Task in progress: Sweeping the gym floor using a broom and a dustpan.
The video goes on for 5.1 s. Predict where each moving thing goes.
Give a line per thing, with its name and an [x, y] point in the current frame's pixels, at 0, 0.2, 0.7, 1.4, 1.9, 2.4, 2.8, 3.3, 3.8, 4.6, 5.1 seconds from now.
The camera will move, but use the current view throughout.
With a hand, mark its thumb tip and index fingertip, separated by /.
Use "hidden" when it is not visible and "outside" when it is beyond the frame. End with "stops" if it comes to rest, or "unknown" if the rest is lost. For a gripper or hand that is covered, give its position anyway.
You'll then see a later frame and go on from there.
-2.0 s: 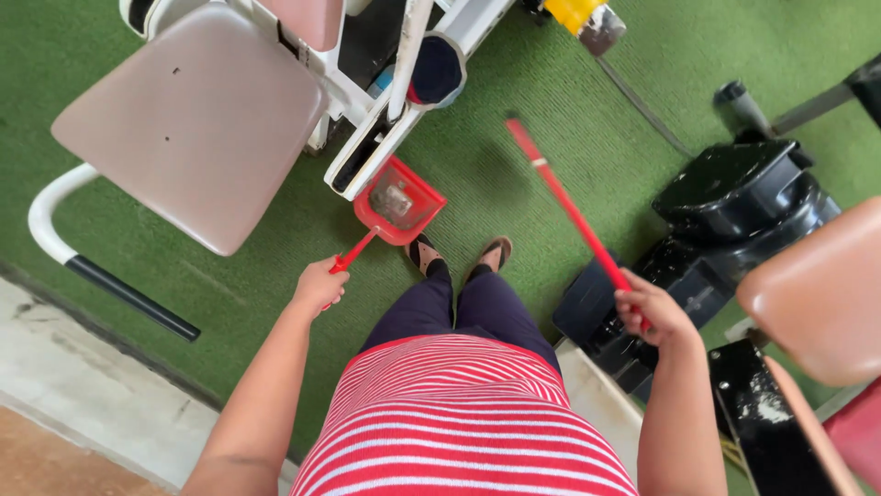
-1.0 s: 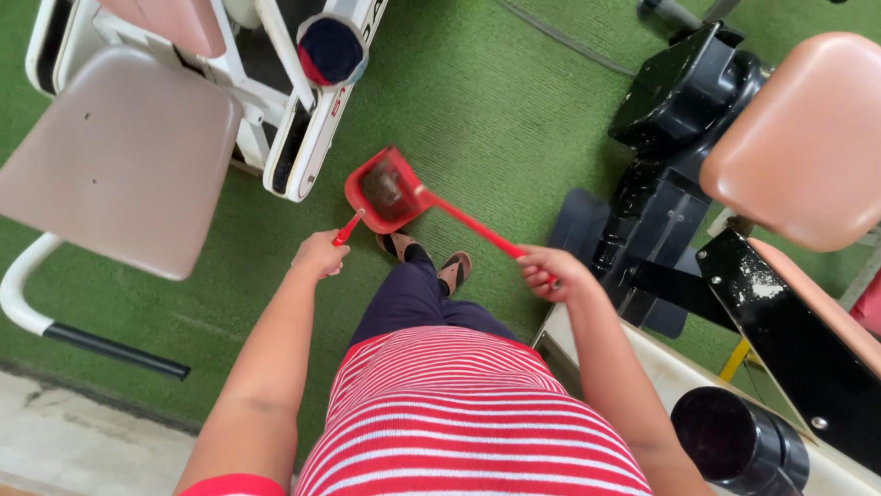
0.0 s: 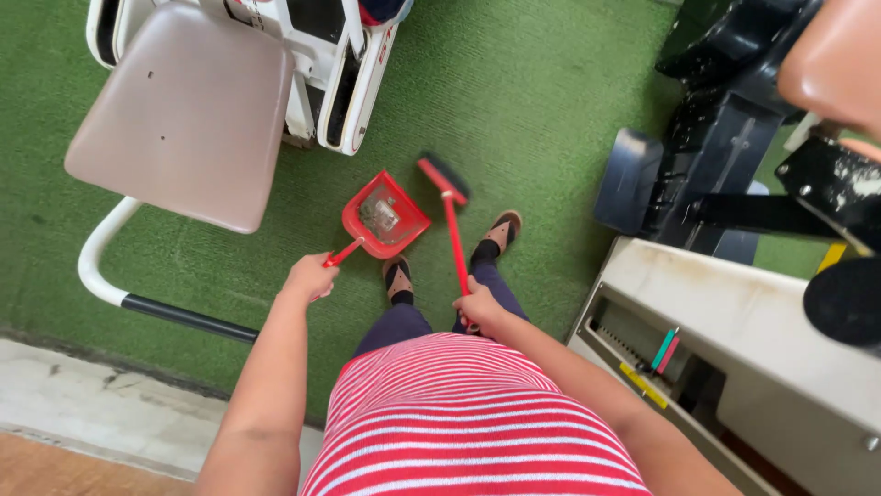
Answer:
red long-handled dustpan: [383, 220] [374, 228] [354, 238] [332, 277] [324, 306] [306, 315] [305, 310] [334, 303] [343, 298] [421, 389] [478, 434]
red broom with black bristles: [453, 234] [426, 259] [553, 305] [357, 334] [448, 417] [374, 391] [304, 384] [450, 408] [365, 350] outside outside
left hand: [335, 271]/[336, 267] [332, 270]/[331, 271] [286, 273]/[291, 260] [295, 296]/[292, 299] [237, 332]/[246, 309] [238, 335]/[256, 321] [239, 329]/[260, 309] [264, 308]/[284, 293] [278, 299]/[280, 297] [362, 372]/[367, 359] [438, 431]/[441, 414]
right hand: [459, 299]/[471, 268] [457, 314]/[459, 289] [549, 348]/[553, 343] [359, 398]/[379, 366] [439, 487]/[450, 464] [325, 427]/[338, 418] [302, 455]/[314, 427] [417, 456]/[433, 438] [309, 409]/[344, 386] outside outside

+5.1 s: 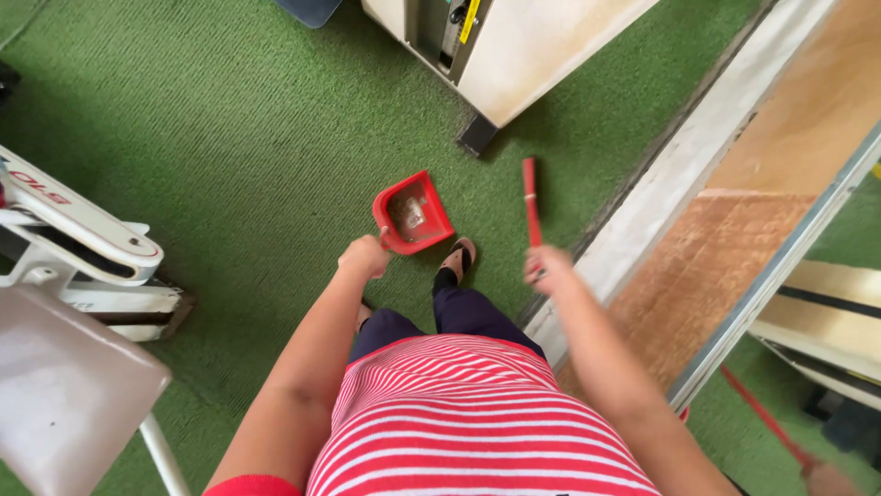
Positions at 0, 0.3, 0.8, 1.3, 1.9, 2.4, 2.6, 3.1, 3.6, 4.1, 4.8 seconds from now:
red long-handled dustpan: [410, 216] [410, 219] [405, 229] [402, 226] [295, 156] [222, 126] [216, 119] [204, 119] [200, 114] [195, 127] [210, 126]
red broom with black bristles: [533, 220] [468, 247] [571, 227] [475, 235] [397, 135] [303, 175] [279, 177] [322, 96] [269, 148] [296, 63] [308, 119]
left hand: [383, 256]/[378, 248] [397, 256]/[388, 245] [393, 275]/[387, 270] [391, 264]/[383, 265] [271, 202]/[272, 197] [210, 163]/[208, 159] [201, 166]/[202, 159] [192, 164]/[194, 165] [172, 164]/[176, 164] [154, 174]/[159, 177] [159, 167]/[165, 165]
right hand: [529, 251]/[534, 252] [503, 280]/[501, 262] [600, 249]/[600, 246] [508, 251]/[513, 250] [434, 194]/[439, 163] [316, 236]/[331, 209] [309, 232]/[323, 206] [324, 139]/[345, 132] [306, 198]/[325, 179] [298, 113]/[319, 95] [344, 179]/[361, 159]

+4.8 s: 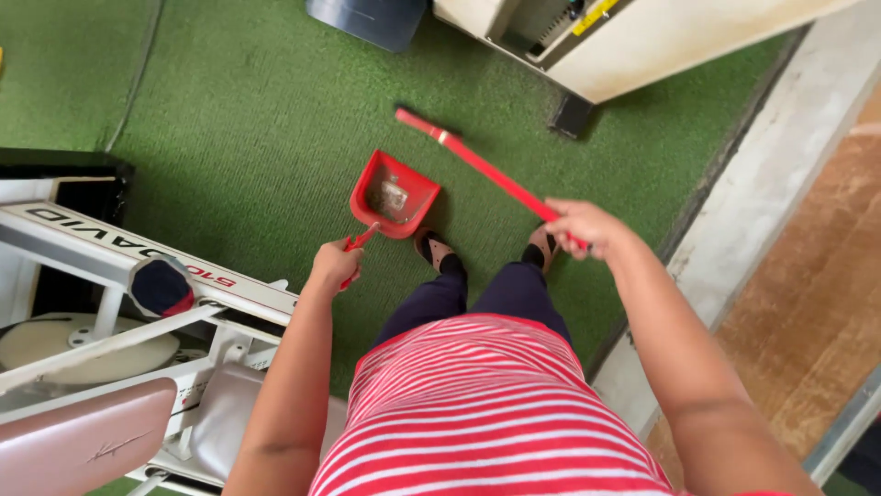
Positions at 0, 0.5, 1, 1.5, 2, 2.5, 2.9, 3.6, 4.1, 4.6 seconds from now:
red long-handled dustpan: [391, 198] [422, 197] [438, 201] [448, 204] [511, 198] [585, 187] [589, 185] [559, 206] [527, 199] [528, 199]
red broom with black bristles: [493, 172] [471, 215] [540, 187] [481, 237] [620, 257] [732, 251] [584, 245] [685, 334] [557, 258] [641, 292]
left hand: [360, 251]/[359, 245] [394, 244]/[393, 248] [394, 252]/[393, 252] [403, 246]/[401, 249] [438, 240]/[433, 222] [527, 210]/[521, 204] [528, 199]/[521, 193] [496, 193]/[485, 191] [475, 194]/[463, 194] [469, 189]/[461, 187]
right hand: [552, 230]/[549, 200] [482, 280]/[494, 247] [561, 238]/[565, 232] [485, 294]/[484, 267] [651, 325]/[643, 298] [697, 274]/[704, 275] [567, 297]/[577, 276] [658, 363]/[659, 357] [530, 310]/[539, 293] [630, 353]/[634, 341]

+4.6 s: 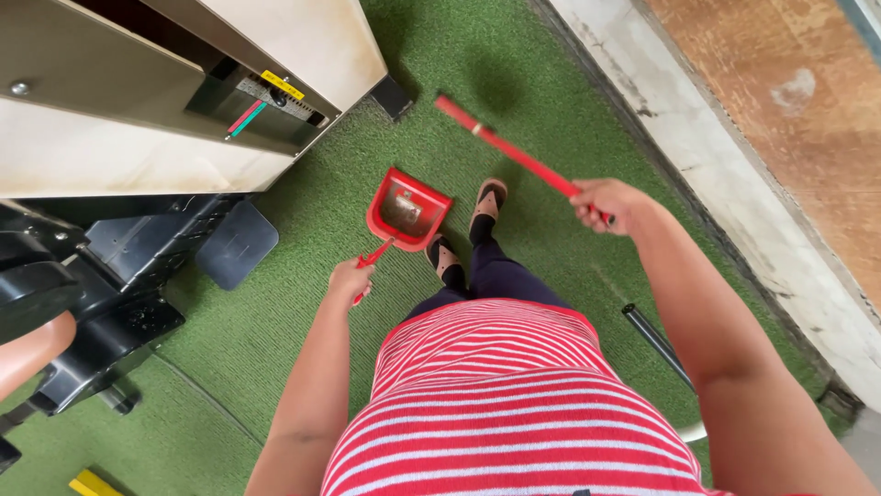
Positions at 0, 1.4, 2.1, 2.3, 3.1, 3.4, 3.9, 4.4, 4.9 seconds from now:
red long-handled dustpan: [406, 214] [402, 211] [439, 180] [475, 149] [578, 43] [588, 28] outside outside outside
red broom with black bristles: [523, 158] [510, 156] [562, 203] [638, 199] [637, 124] [606, 93] [738, 162] [607, 38] [599, 3]
left hand: [372, 266]/[370, 270] [365, 267]/[363, 276] [396, 228]/[387, 237] [417, 189]/[408, 196] [528, 56]/[520, 58] [548, 41]/[532, 40] outside outside outside
right hand: [573, 201]/[574, 181] [496, 221]/[504, 204] [599, 266]/[595, 249] [665, 260]/[657, 248] [599, 162]/[605, 162] [634, 141]/[621, 134] [744, 188]/[742, 181] [563, 61]/[560, 62] [614, 64]/[604, 68]

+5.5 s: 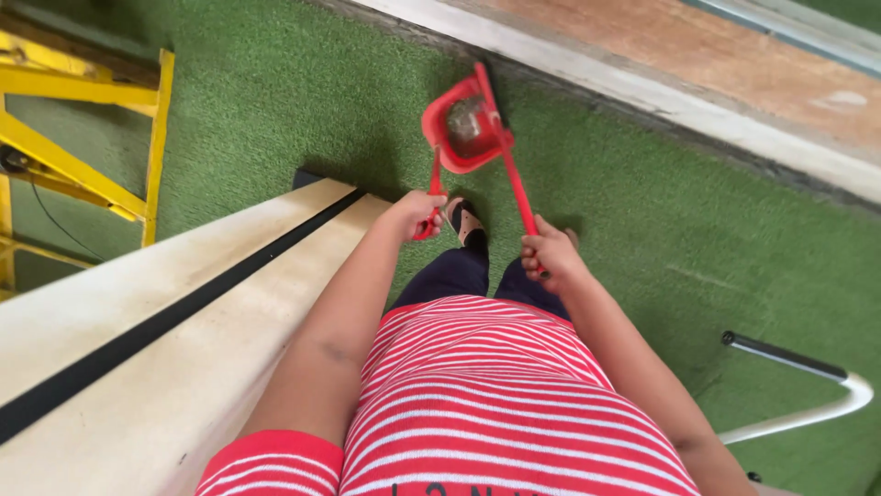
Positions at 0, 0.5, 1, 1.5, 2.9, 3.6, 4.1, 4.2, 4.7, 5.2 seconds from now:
red long-handled dustpan: [463, 128] [416, 152] [406, 177] [420, 177] [470, 234] [417, 196] [382, 182] stops
red broom with black bristles: [516, 182] [412, 124] [357, 80] [384, 79] [508, 198] [341, 110] [205, 94] [226, 110] [335, 129] [177, 57]
left hand: [444, 196]/[442, 205] [405, 225]/[409, 237] [430, 249]/[439, 255] [455, 237]/[465, 242] [498, 288]/[506, 292] [475, 263]/[482, 263] [447, 226]/[458, 223] [448, 224]/[460, 221] stops
right hand: [524, 240]/[532, 215] [480, 209]/[476, 162] [433, 92]/[402, 71] [466, 100]/[440, 76] [574, 186]/[547, 171] [395, 107]/[388, 106] [245, 88]/[238, 89] [283, 99]/[257, 91] [344, 99]/[355, 100] [206, 43]/[215, 41]

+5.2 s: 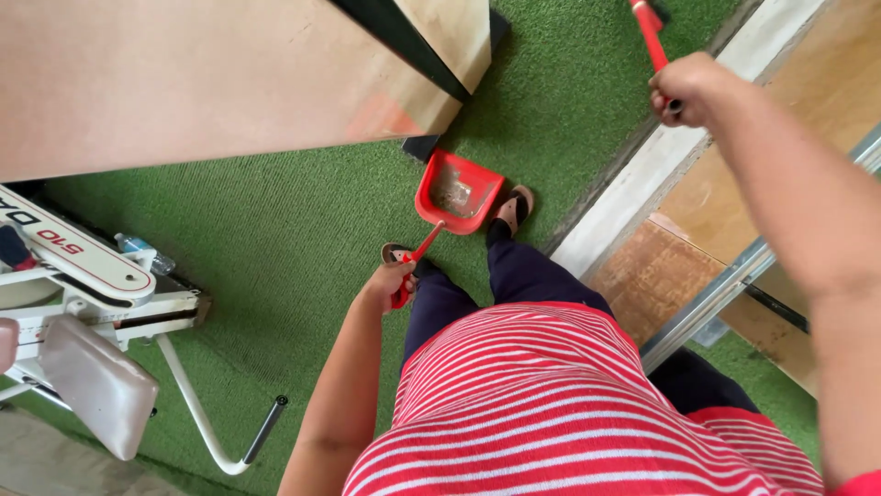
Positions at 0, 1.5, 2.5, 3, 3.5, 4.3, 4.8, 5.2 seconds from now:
red long-handled dustpan: [457, 196] [483, 162] [539, 116] [655, 8] outside outside outside outside
red broom with black bristles: [652, 44] [597, 134] [674, 65] [756, 91] [776, 20] outside outside outside
left hand: [412, 262]/[414, 269] [440, 227]/[434, 233] [471, 210]/[467, 211] [570, 73]/[560, 72] outside outside outside outside
right hand: [649, 87]/[647, 94] [563, 188]/[560, 189] [670, 104]/[667, 110] [730, 134]/[731, 133] [719, 96]/[738, 89] [695, 26]/[686, 21] outside outside

